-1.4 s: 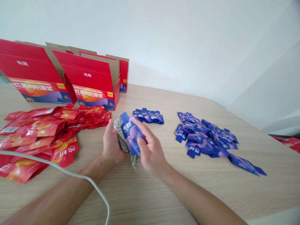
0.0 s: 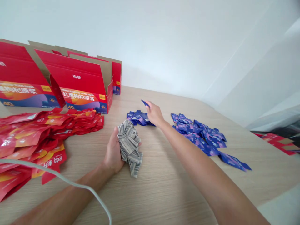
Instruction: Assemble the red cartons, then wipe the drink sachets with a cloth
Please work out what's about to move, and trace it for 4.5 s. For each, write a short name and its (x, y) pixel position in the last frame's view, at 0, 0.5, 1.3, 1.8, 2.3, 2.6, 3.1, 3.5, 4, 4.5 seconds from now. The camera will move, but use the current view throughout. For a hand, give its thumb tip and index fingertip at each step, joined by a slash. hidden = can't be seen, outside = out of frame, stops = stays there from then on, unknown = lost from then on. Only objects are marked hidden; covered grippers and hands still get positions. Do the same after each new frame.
grey striped cloth: (129, 146) (131, 147) (132, 148) (132, 170) (125, 134) (125, 160) (125, 143) (122, 134) (129, 148) (129, 149)
blue drink sachet: (146, 104) (145, 115) hidden hidden hidden hidden hidden hidden hidden hidden
blue drink sachet: (175, 135) (175, 135) (180, 117) (122, 132) (120, 145) (125, 139) (120, 131) (116, 152) (141, 103) (140, 115)
left hand: (119, 127)/(133, 126) (122, 128)/(133, 126) (121, 128)/(135, 127) (116, 128)/(130, 127) (109, 126)/(128, 123) (106, 123)/(126, 120) (110, 127)/(130, 124) (105, 124)/(125, 124) (116, 127)/(133, 127) (118, 126)/(134, 127)
right hand: (147, 107)/(143, 102) (161, 118)/(162, 111) (180, 120)/(176, 114) (113, 148)/(120, 128) (108, 166)/(118, 137) (129, 140)/(131, 122) (112, 151)/(115, 128) (115, 173)/(108, 140) (141, 105)/(135, 98) (147, 112)/(148, 106)

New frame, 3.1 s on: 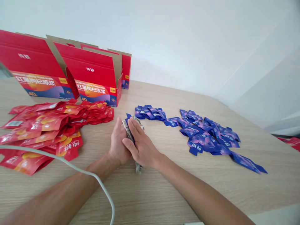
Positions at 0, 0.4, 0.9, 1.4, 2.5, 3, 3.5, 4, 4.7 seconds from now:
grey striped cloth: (134, 134) (131, 126) (137, 140) (137, 140) (139, 141) (142, 161) (137, 153) (133, 145) (123, 119)
blue drink sachet: (129, 122) (126, 142) (150, 97) (148, 109) hidden hidden hidden hidden hidden
blue drink sachet: (173, 122) (173, 122) (173, 122) (173, 122) (178, 117) (131, 124) (123, 155) (135, 130) (130, 127)
left hand: (120, 118)/(139, 117) (115, 116)/(135, 116) (125, 118)/(141, 120) (127, 118)/(143, 120) (127, 120)/(143, 121) (123, 119)/(137, 118) unknown
right hand: (122, 141)/(125, 120) (124, 160)/(118, 130) (150, 99)/(144, 91) (156, 106)/(156, 100) (181, 119)/(170, 111) (120, 136)/(131, 118) (122, 165)/(119, 129) (136, 128)/(141, 110) (113, 170)/(119, 126)

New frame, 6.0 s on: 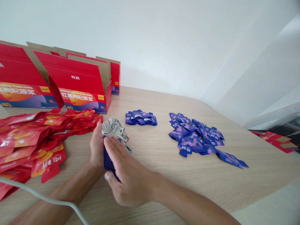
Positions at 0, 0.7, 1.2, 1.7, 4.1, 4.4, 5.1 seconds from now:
grey striped cloth: (116, 131) (126, 147) (128, 148) (129, 148) hidden (125, 161) (119, 131)
blue drink sachet: (109, 160) (139, 114) (141, 114) hidden hidden hidden hidden
blue drink sachet: hidden hidden (176, 126) (165, 121) (100, 157) (121, 140) (112, 158)
left hand: (102, 127)/(120, 123) (116, 128)/(130, 125) (119, 128)/(133, 128) (118, 127)/(133, 127) unknown
right hand: (105, 175)/(104, 137) (141, 114)/(138, 113) (173, 126)/(176, 126) (166, 121)/(166, 110) (109, 167)/(109, 134) (128, 135)/(135, 112) (97, 183)/(114, 137)

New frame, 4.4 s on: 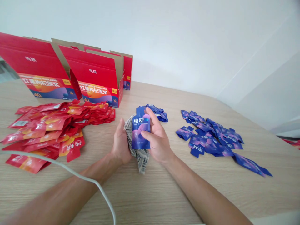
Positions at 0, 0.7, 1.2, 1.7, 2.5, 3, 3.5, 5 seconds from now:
grey striped cloth: (136, 152) (131, 124) (137, 140) (142, 144) (145, 142) (144, 145) (143, 145) hidden
blue drink sachet: (141, 129) (128, 146) (156, 109) (151, 107) (154, 104) hidden hidden hidden
blue drink sachet: (187, 115) (187, 115) (187, 115) (187, 115) (184, 114) (193, 120) (189, 118) (128, 137)
left hand: (124, 119)/(142, 116) (121, 118)/(136, 117) (127, 120)/(140, 120) (137, 125)/(148, 127) (143, 125)/(150, 130) (141, 126)/(151, 128) (137, 123)/(149, 124) unknown
right hand: (140, 128)/(148, 106) (111, 168)/(126, 129) (156, 115)/(149, 102) (149, 110)/(147, 106) (180, 116)/(183, 114) (189, 122)/(191, 121) (194, 107)/(192, 109) (110, 151)/(124, 124)

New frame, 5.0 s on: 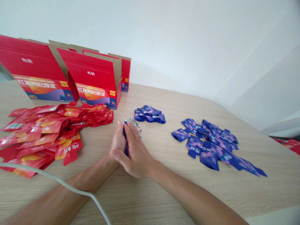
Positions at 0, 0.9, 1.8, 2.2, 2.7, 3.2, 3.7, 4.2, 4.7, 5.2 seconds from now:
grey striped cloth: hidden (133, 127) (136, 142) (137, 143) (139, 143) (137, 143) (135, 152) (122, 125) (127, 127) (129, 142)
blue drink sachet: (126, 139) (125, 127) (150, 100) (146, 108) (152, 109) hidden hidden hidden hidden hidden
blue drink sachet: (180, 134) (180, 134) (180, 134) (179, 134) (177, 134) (180, 125) (131, 123) (130, 138) (130, 129) (136, 137)
right hand: (108, 153)/(122, 126) (113, 141)/(123, 121) (153, 103)/(146, 97) (144, 112)/(144, 108) (171, 137)/(175, 131) (183, 132)/(175, 121) (124, 137)/(130, 118) (126, 147)/(126, 120) (121, 138)/(124, 121) (134, 150)/(123, 129)

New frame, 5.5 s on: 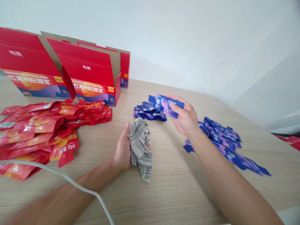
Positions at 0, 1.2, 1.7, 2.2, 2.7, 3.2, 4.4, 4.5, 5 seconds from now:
grey striped cloth: (140, 147) (145, 150) (139, 151) (145, 166) (128, 127) (131, 145) (144, 148) stops
blue drink sachet: (190, 121) (187, 116) (140, 127) (131, 128) (129, 146) (132, 125) (158, 101) (159, 100) (159, 104)
left hand: (129, 123)/(145, 125) (137, 126)/(152, 128) (126, 122)/(144, 126) (125, 122)/(140, 121) (117, 118)/(134, 117) (121, 120)/(137, 117) (136, 124)/(147, 125) (135, 125)/(146, 124) (137, 124)/(149, 127)
right hand: (167, 104)/(163, 98) (181, 119)/(185, 118) (148, 129)/(136, 122) (120, 131)/(129, 117) (129, 159)/(117, 129) (127, 133)/(130, 117) unknown

